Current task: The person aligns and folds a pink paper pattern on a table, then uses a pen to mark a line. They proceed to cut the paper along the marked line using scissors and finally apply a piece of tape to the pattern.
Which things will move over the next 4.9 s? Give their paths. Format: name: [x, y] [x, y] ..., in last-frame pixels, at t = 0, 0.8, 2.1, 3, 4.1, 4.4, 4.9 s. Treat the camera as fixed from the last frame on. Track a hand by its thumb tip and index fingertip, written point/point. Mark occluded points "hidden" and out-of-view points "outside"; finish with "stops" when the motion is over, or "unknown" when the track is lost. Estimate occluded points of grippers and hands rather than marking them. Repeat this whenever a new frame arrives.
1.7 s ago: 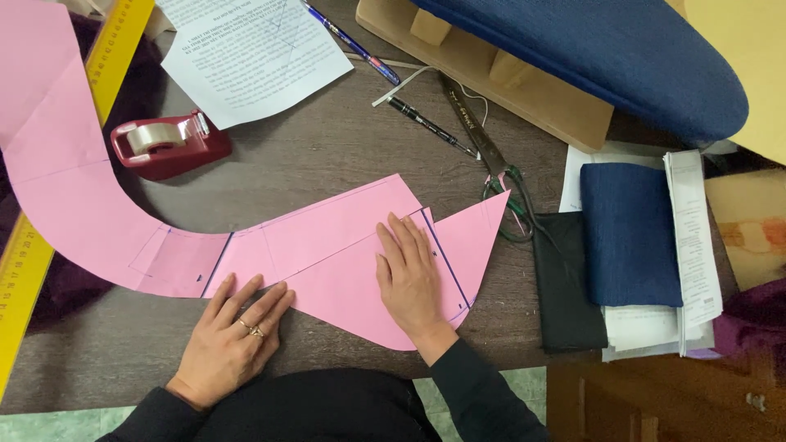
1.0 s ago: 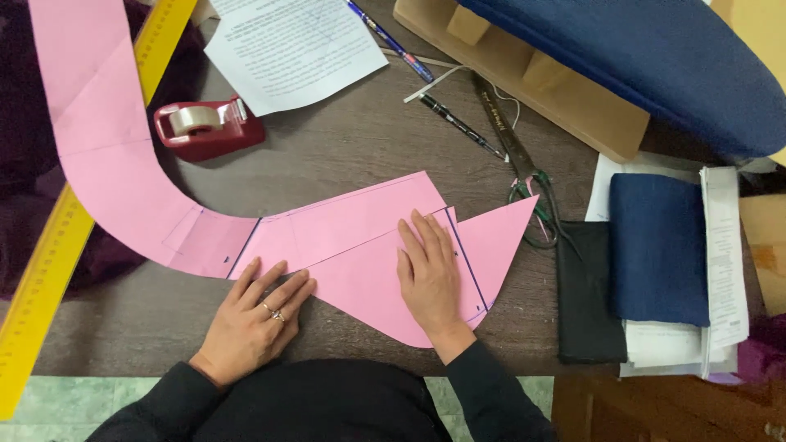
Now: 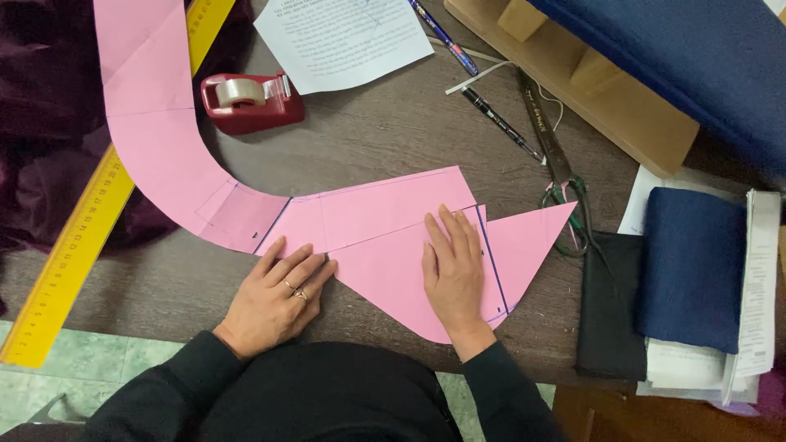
right hand: [428, 243]/[428, 216] [431, 242]/[431, 214] [506, 222]/[536, 200] [514, 239]/[517, 237] [517, 234]/[545, 226] [458, 241]/[485, 212] [416, 246]/[428, 212]

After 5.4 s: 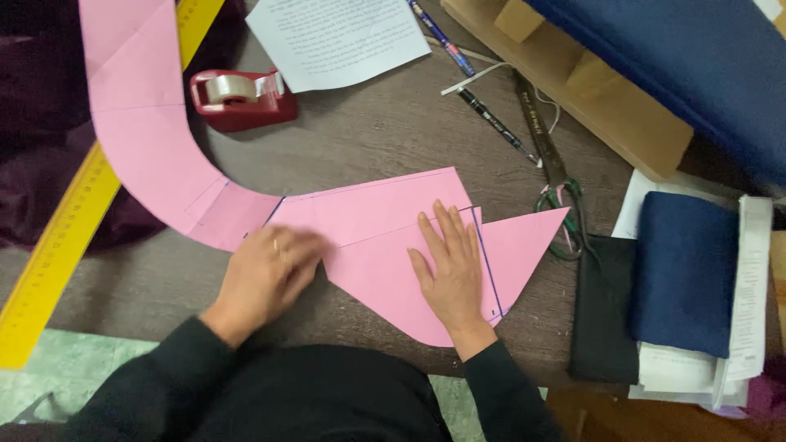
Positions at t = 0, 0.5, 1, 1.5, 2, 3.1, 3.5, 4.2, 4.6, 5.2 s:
long curved pink paper pattern: [176, 199] [176, 199] [176, 199] [176, 199] [176, 199] [176, 195] [175, 192] [161, 186] [185, 207] [182, 215]
pointed pink paper pattern: [454, 271] [454, 271] [454, 271] [454, 271] [454, 271] [454, 271] [454, 271] [450, 274] [442, 264] [444, 260]
left hand: [314, 261]/[325, 241] [300, 270]/[316, 238] [298, 260]/[316, 236] [301, 257]/[316, 236] [298, 254]/[312, 237] [323, 203]/[313, 190] [319, 198]/[320, 189] [319, 206]/[319, 208] [333, 225]/[330, 223] [332, 224]/[329, 223]
right hand: [408, 250]/[418, 216] [408, 249]/[418, 216] [408, 249]/[418, 216] [409, 249]/[418, 215] [410, 249]/[419, 215] [409, 249]/[417, 217] [410, 249]/[417, 216] [496, 231]/[472, 197] [545, 180]/[470, 160] [485, 266]/[480, 263]

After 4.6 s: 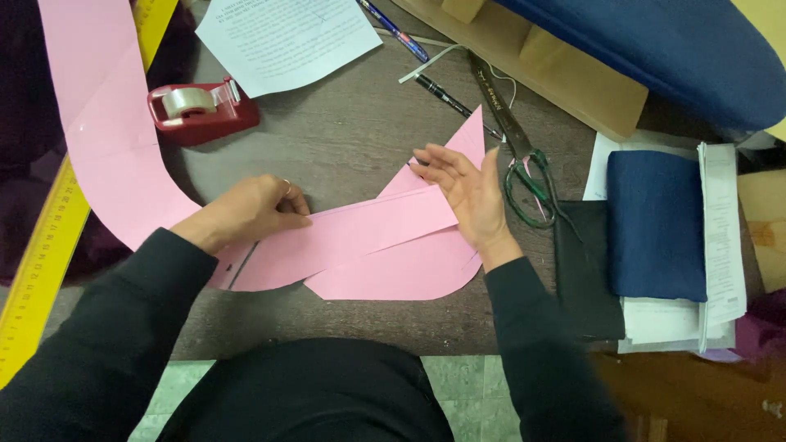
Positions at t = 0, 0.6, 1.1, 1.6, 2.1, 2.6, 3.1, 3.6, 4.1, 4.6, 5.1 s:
long curved pink paper pattern: [154, 222] [152, 230] [149, 236] [149, 240] [150, 239] [149, 239] [149, 240] [151, 241] [150, 245] [141, 266] [141, 269]
left hand: [307, 223]/[305, 222] [307, 223]/[305, 222] [302, 227]/[298, 225] [299, 229]/[294, 229] [299, 228]/[294, 228] [300, 228]/[294, 229] [299, 231]/[295, 230] [299, 230]/[295, 230] [297, 232]/[294, 230] [284, 236]/[282, 235] [284, 231]/[281, 229]
right hand: [504, 152]/[432, 143] [461, 244]/[456, 241] [438, 265]/[441, 243] [437, 261]/[439, 240] [437, 260]/[439, 238] [437, 260]/[439, 239] [437, 260]/[439, 239] [437, 260]/[441, 243] [438, 260]/[441, 243] [428, 244]/[432, 230] [400, 227]/[403, 207]

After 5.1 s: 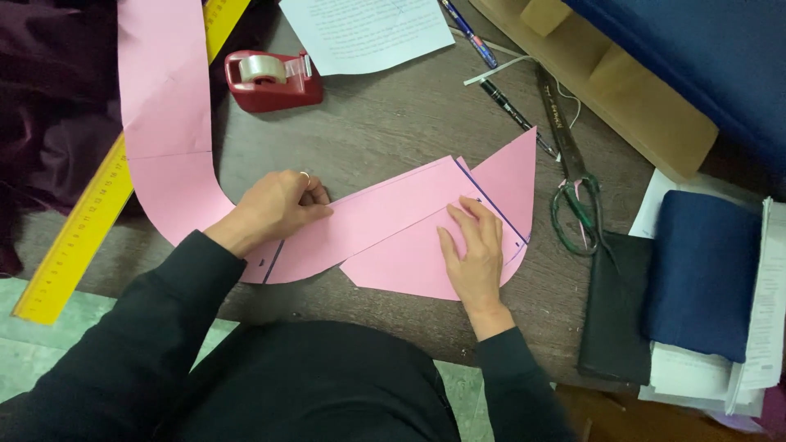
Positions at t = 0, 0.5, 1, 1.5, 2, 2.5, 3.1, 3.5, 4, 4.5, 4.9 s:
right hand: [441, 228]/[449, 209] [442, 228]/[449, 208] [443, 228]/[451, 207] [441, 228]/[449, 204] [442, 227]/[448, 204] [443, 227]/[448, 204] [442, 227]/[448, 204] [443, 227]/[450, 203] [452, 227]/[461, 205] [512, 228]/[502, 218] [504, 229]/[493, 217]

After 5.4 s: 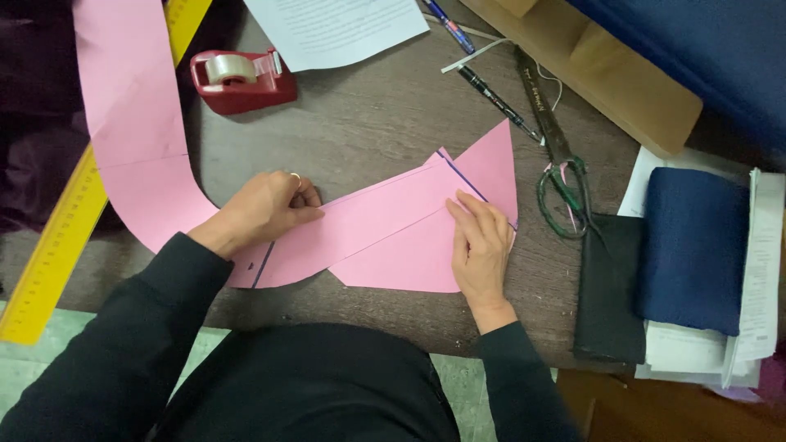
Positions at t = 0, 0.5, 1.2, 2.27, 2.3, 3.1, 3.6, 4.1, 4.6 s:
long curved pink paper pattern: [169, 227] [171, 227] [178, 225] [168, 197] [169, 194] [167, 208] stops
black pen: [500, 104] [500, 104] [500, 104] [500, 104] [500, 104] [522, 85] [546, 233] [506, 250] [508, 248]
left hand: [319, 216]/[315, 213] [319, 216]/[315, 213] [322, 218]/[310, 210] [394, 210]/[433, 212] [394, 209]/[433, 211] [400, 219]/[424, 217] [388, 219]/[431, 209] [367, 225]/[425, 208] [380, 215]/[431, 204]
right hand: [460, 223]/[446, 204] [461, 222]/[447, 204] [461, 225]/[447, 206] [461, 226]/[450, 209] [469, 219]/[458, 205] [527, 120]/[532, 106] [516, 226]/[521, 222] [483, 246]/[487, 238] [482, 243]/[487, 236]

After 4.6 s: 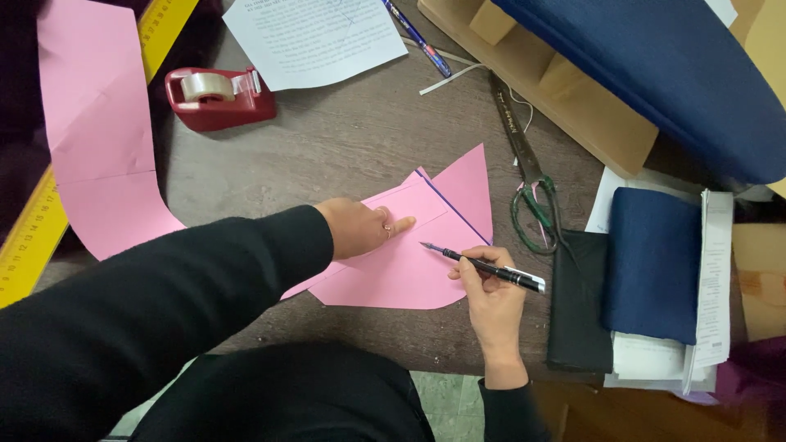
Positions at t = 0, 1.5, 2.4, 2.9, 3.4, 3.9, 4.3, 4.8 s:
black pen: [485, 266] [448, 281] [366, 294] [362, 294] [388, 283] [455, 248] [480, 234] [479, 231]
left hand: [360, 233]/[411, 222] [322, 252]/[404, 226] [352, 238]/[405, 224] [358, 233]/[406, 225] [357, 235]/[407, 226] [358, 237]/[406, 226] [336, 263]/[411, 227] [367, 246]/[427, 213]
right hand: [460, 261]/[466, 255] [423, 278]/[424, 269] [346, 298]/[342, 289] [342, 297]/[340, 288] [364, 285]/[361, 277] [434, 252]/[431, 244] [461, 236]/[457, 228] [460, 232]/[457, 225]

